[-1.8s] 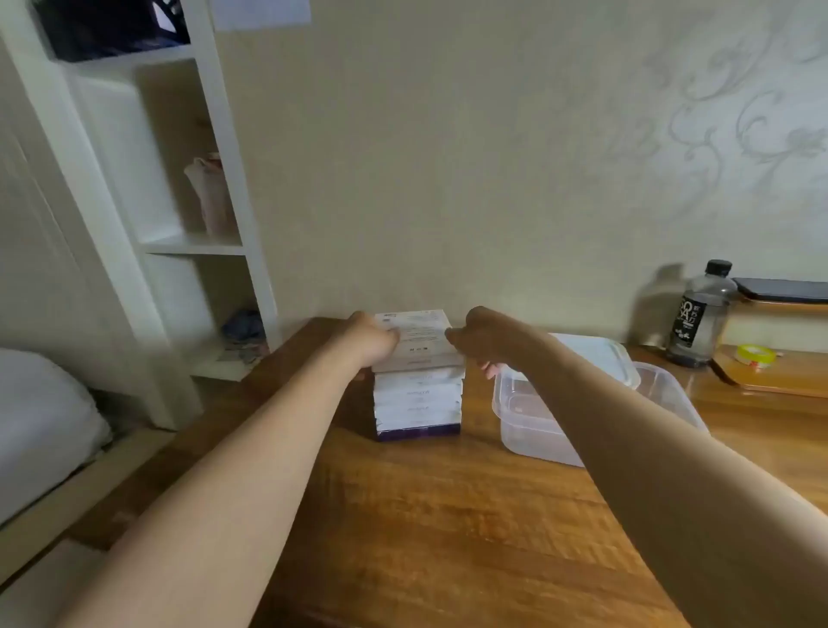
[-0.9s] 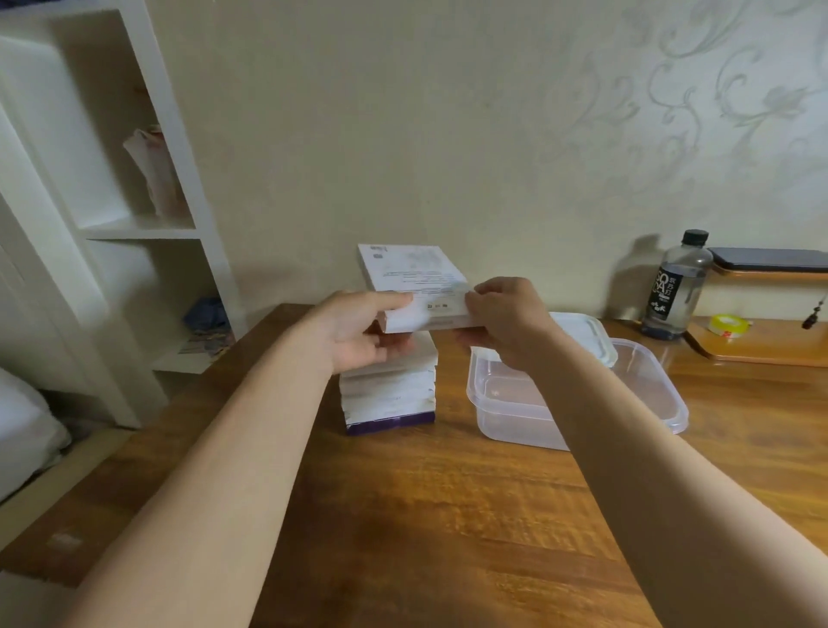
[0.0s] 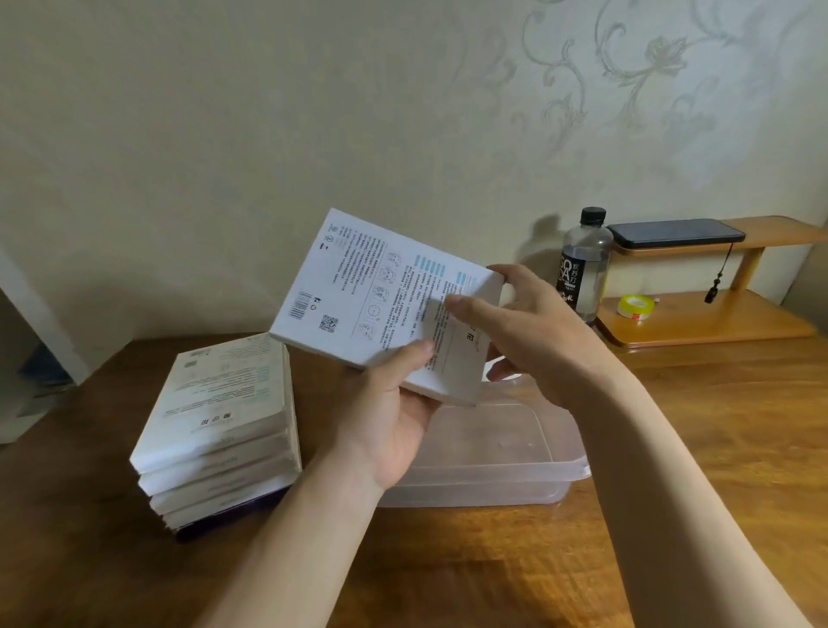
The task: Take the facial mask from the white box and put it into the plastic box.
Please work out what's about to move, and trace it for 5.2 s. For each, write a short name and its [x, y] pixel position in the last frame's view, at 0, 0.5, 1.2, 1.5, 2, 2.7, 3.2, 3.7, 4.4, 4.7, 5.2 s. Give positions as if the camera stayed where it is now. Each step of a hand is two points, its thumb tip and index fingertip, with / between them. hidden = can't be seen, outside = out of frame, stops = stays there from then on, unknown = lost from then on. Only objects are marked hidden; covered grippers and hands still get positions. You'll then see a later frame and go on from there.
white facial mask box: [386, 302] [388, 311] [378, 318] [364, 328] [358, 330] [357, 326] [353, 325] [352, 318] [447, 308] [445, 337] [425, 336]
left hand: [437, 345]/[413, 282] [428, 345]/[410, 289] [411, 345]/[395, 304] [393, 338]/[380, 304] [374, 333]/[362, 311] [375, 331]/[358, 299] [366, 325]/[354, 304] [355, 314]/[360, 299] [353, 319]/[376, 310] [405, 338]/[410, 323] [388, 342]/[390, 324]
right hand: [445, 297]/[470, 273] [445, 323]/[491, 289] [451, 329]/[468, 360] [459, 315]/[455, 337] [476, 315]/[462, 318] [430, 353]/[436, 343] [452, 359]/[451, 322] [452, 327]/[432, 326] [518, 308]/[512, 318] [514, 322]/[517, 331] [498, 331]/[509, 326]

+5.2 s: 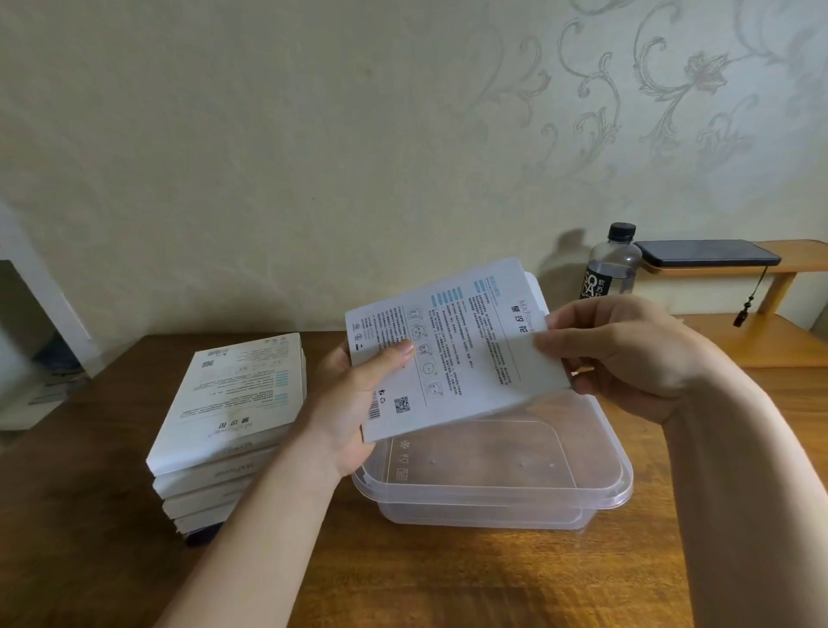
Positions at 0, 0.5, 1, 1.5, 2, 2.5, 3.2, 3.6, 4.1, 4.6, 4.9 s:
white facial mask box: [453, 350] [439, 343] [446, 339] [424, 332] [405, 326] [403, 327] [410, 332] [412, 333] [413, 333] [413, 334] [431, 327]
white facial mask sachet: hidden [543, 298] [527, 276] [568, 310] [612, 347] [526, 460] [514, 480] [519, 478] [520, 476] [515, 482] [515, 482]
right hand: [531, 349]/[542, 344] [562, 279]/[571, 302] [530, 283]/[548, 291] unknown

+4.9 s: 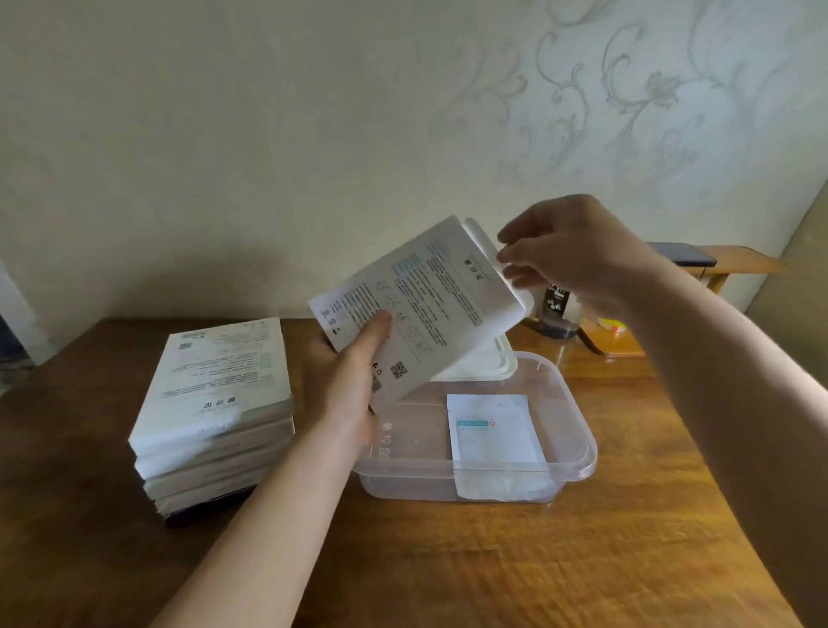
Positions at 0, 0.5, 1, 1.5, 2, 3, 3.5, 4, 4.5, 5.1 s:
white facial mask box: [417, 311] [426, 316] [414, 308] [405, 307] [388, 314] [376, 301] [385, 309] [388, 310] stops
white facial mask sachet: hidden hidden [485, 257] [528, 202] [488, 255] [421, 430] [417, 443] stops
left hand: [387, 314]/[375, 304] [394, 318]/[376, 307] [387, 315]/[374, 304] [373, 317]/[358, 306] [365, 314]/[340, 307] [359, 313]/[335, 308] [367, 319]/[342, 314] [371, 319]/[349, 312] stops
right hand: [509, 254]/[502, 249] [481, 289]/[478, 285] [465, 269]/[485, 263] [543, 151]/[530, 165] [493, 154]/[493, 216] [436, 410]/[428, 394] [415, 468]/[401, 404] [410, 487]/[388, 412] [410, 485]/[389, 413] [413, 428]/[412, 405]

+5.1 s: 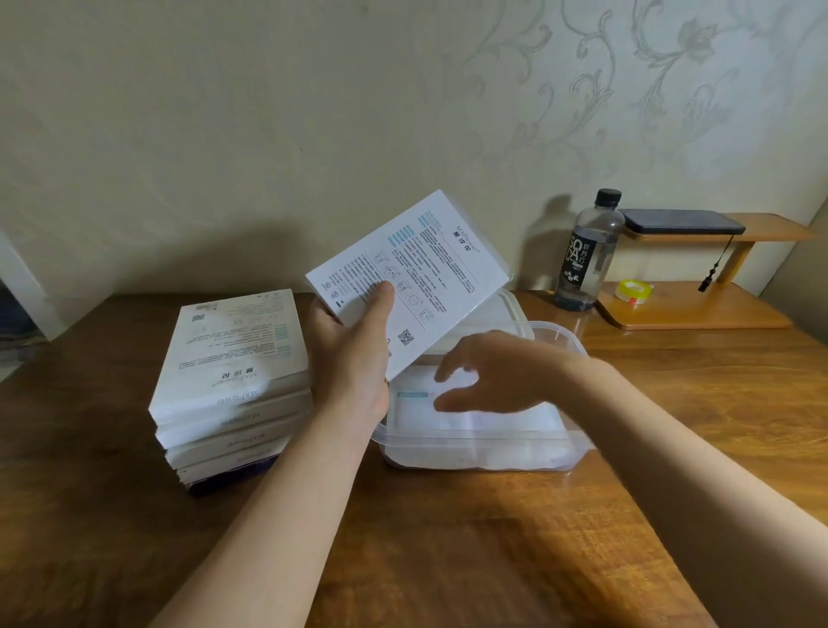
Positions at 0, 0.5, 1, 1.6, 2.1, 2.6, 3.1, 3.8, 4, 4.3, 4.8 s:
white facial mask box: [409, 281] [417, 271] [420, 276] [409, 276] [379, 263] [333, 233] [415, 267] [429, 285] stops
white facial mask sachet: hidden hidden hidden [527, 262] [537, 241] [540, 287] [500, 373] [507, 419] [508, 416] [515, 417] [516, 417]
left hand: [392, 284]/[365, 278] [384, 279]/[366, 263] [388, 279]/[371, 253] [369, 278]/[365, 254] [339, 268]/[340, 250] [317, 242]/[296, 234] [388, 283]/[369, 275] [403, 292]/[388, 282] stops
right hand: [433, 399]/[430, 376] [520, 250]/[515, 242] [510, 271]/[498, 266] [496, 278]/[524, 276] [570, 218]/[551, 216] [562, 193]/[552, 249] [502, 338]/[505, 337] [483, 431]/[464, 375] [497, 443]/[487, 397] [517, 432]/[512, 403] [508, 449]/[478, 385]

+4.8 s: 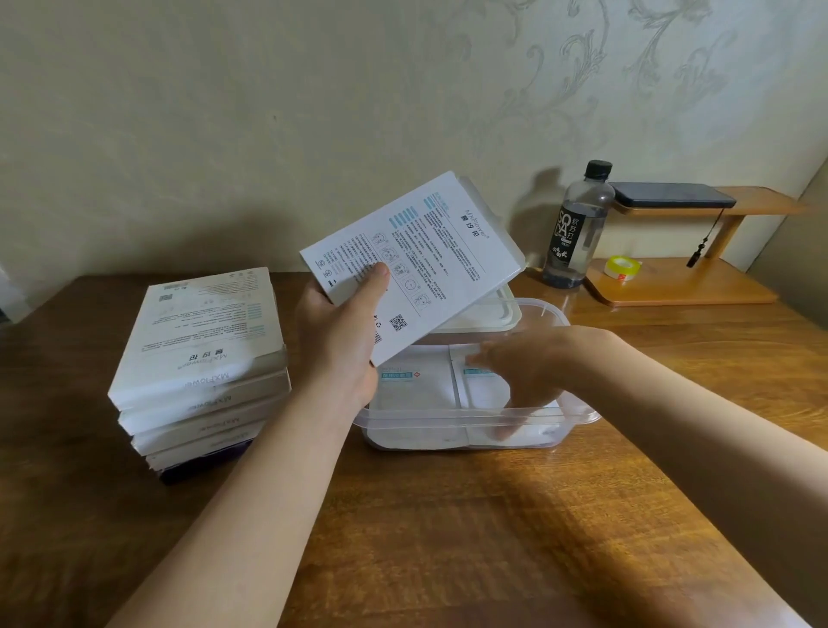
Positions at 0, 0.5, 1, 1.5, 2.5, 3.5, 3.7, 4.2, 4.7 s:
white facial mask box: [411, 265] [412, 266] [414, 268] [416, 269] [404, 268] [365, 260] [357, 261] [307, 218] [361, 219]
white facial mask sachet: hidden hidden hidden hidden hidden [498, 258] [507, 259] [492, 290] [427, 361]
left hand: [387, 269]/[369, 256] [387, 270]/[369, 258] [390, 270]/[374, 257] [390, 271]/[373, 255] [384, 261]/[362, 233] [329, 247]/[321, 224] [315, 252]/[315, 237] [290, 214]/[259, 203] [336, 232]/[315, 225]
right hand: [493, 428]/[464, 365] [496, 432]/[471, 359] [494, 439]/[465, 363] [500, 431]/[464, 360] [487, 278]/[479, 269] [498, 244]/[510, 258] [542, 241]/[505, 213] [504, 202]/[496, 235] [435, 327]/[425, 319]

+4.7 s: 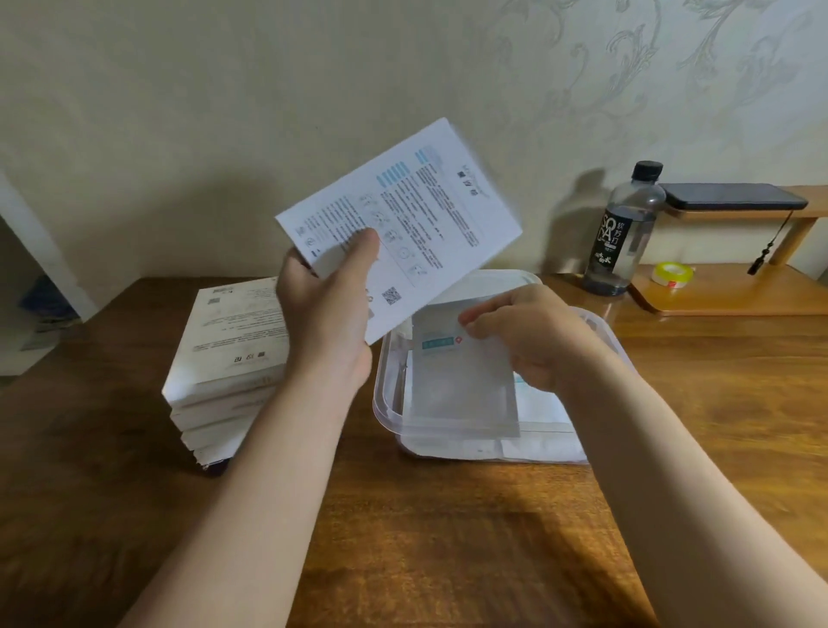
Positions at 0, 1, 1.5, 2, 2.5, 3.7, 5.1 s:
white facial mask box: [399, 227] [446, 268] [448, 269] [450, 270] [448, 270] [449, 271] [685, 367]
white facial mask sachet: [462, 369] [449, 399] [446, 405] [447, 405] [444, 404] [452, 404] [503, 442]
left hand: [374, 240]/[353, 233] [417, 275]/[401, 270] [418, 275]/[403, 268] [420, 277]/[405, 270] [417, 276]/[403, 266] [420, 276]/[403, 271] [604, 328]/[623, 320]
right hand: [470, 335]/[460, 326] [448, 400]/[445, 356] [445, 431]/[433, 364] [440, 436]/[430, 366] [446, 425]/[425, 357] [480, 430]/[451, 364] outside

